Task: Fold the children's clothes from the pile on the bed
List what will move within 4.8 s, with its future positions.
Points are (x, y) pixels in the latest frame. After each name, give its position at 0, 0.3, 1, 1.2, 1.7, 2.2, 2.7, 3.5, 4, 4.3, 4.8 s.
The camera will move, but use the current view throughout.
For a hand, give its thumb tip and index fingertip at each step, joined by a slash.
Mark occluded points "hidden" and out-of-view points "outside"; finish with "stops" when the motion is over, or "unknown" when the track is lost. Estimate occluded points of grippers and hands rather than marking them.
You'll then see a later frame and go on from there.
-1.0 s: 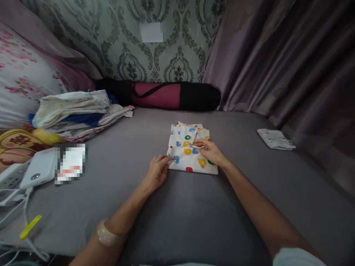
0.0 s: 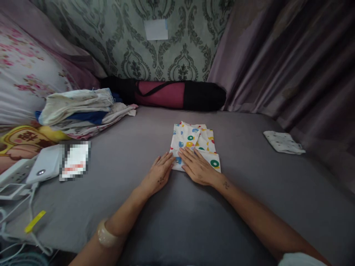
white shirt with colorful letter print: (194, 149) (194, 148) (194, 149) (194, 149) (195, 150) (197, 145) (195, 147) (199, 159) (200, 162) (198, 157) (196, 153)
left hand: (171, 165)/(176, 158) (169, 163)/(174, 156) (160, 158)/(165, 150) (167, 159)/(168, 152) (179, 170)/(182, 166) (180, 155)/(179, 158) (168, 160)/(179, 152) (173, 172)/(181, 165) (175, 169)/(179, 167) (179, 156)/(180, 156) (179, 146)/(179, 148)
right hand: (184, 166)/(179, 153) (183, 167)/(177, 155) (167, 170)/(164, 157) (182, 167)/(176, 156) (207, 174)/(202, 169) (218, 170)/(205, 162) (219, 162)/(208, 154) (225, 176)/(212, 172) (228, 182)/(229, 188) (220, 163)/(223, 170) (217, 152)/(214, 155)

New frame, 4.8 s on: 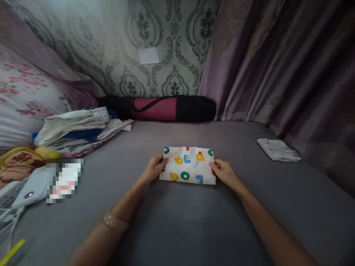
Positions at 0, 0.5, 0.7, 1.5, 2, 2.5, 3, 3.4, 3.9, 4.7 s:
left hand: (170, 160)/(171, 162) (168, 155)/(168, 154) (168, 158)/(168, 150) (166, 163)/(170, 159) (163, 161)/(167, 157) (163, 161)/(168, 158) (158, 161)/(164, 155) (156, 160)/(161, 155) (156, 158)/(159, 156) (170, 160)/(167, 162)
right hand: (209, 164)/(207, 166) (211, 161)/(211, 162) (208, 166)/(208, 156) (210, 169)/(206, 163) (189, 163)/(190, 153) (187, 163)/(189, 154) (171, 164)/(173, 154) (165, 160)/(168, 150) (162, 164)/(165, 155) (169, 177)/(175, 155)

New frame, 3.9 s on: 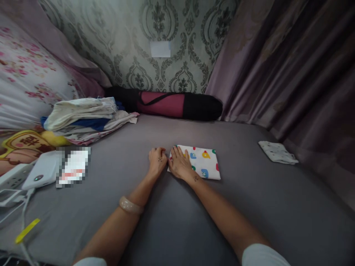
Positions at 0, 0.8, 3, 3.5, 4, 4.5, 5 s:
white shirt with colorful letter print: (195, 162) (195, 160) (187, 162) stops
left hand: (162, 152)/(166, 151) (177, 154)/(174, 157) (167, 152)/(167, 146) (182, 150)/(183, 150) (180, 153)/(182, 154) (178, 158)/(186, 156) (180, 162)/(183, 158)
right hand: (169, 158)/(171, 150) (177, 171)/(182, 151) (206, 159)/(211, 165) (191, 152)/(189, 152) (191, 153)/(189, 154) (196, 160)/(188, 155) (203, 152)/(197, 148)

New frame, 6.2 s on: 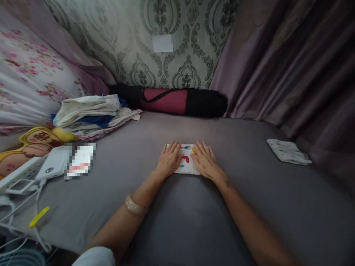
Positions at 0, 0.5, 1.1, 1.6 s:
left hand: (180, 154)/(180, 146) (174, 150)/(176, 145) (157, 149)/(160, 148) (157, 150)/(159, 150)
right hand: (193, 155)/(195, 145) (188, 157)/(190, 147) (172, 159)/(172, 149) (162, 164)/(162, 154)

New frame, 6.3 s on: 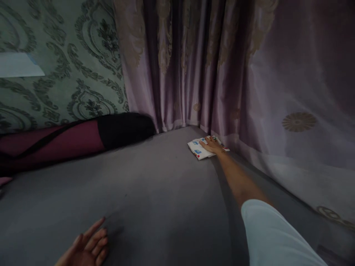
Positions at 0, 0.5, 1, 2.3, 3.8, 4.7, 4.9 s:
white baby top with blue trim: hidden outside outside hidden hidden (129, 203) (132, 214)

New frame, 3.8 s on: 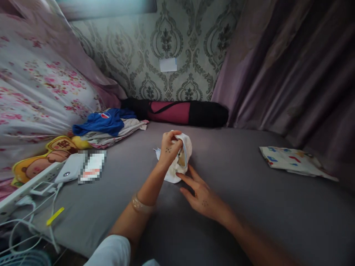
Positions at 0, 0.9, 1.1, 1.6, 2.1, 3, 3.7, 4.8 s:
white baby top with blue trim: hidden (204, 161) (205, 168) (201, 171) (202, 170) (198, 133) (204, 133) (208, 128)
right hand: (184, 188)/(177, 172) (238, 154)/(234, 151) (237, 152)/(238, 142) (230, 156)/(229, 156) (232, 155)/(237, 160) (235, 115)/(232, 116) (241, 113)/(239, 117) (243, 112)/(238, 115)

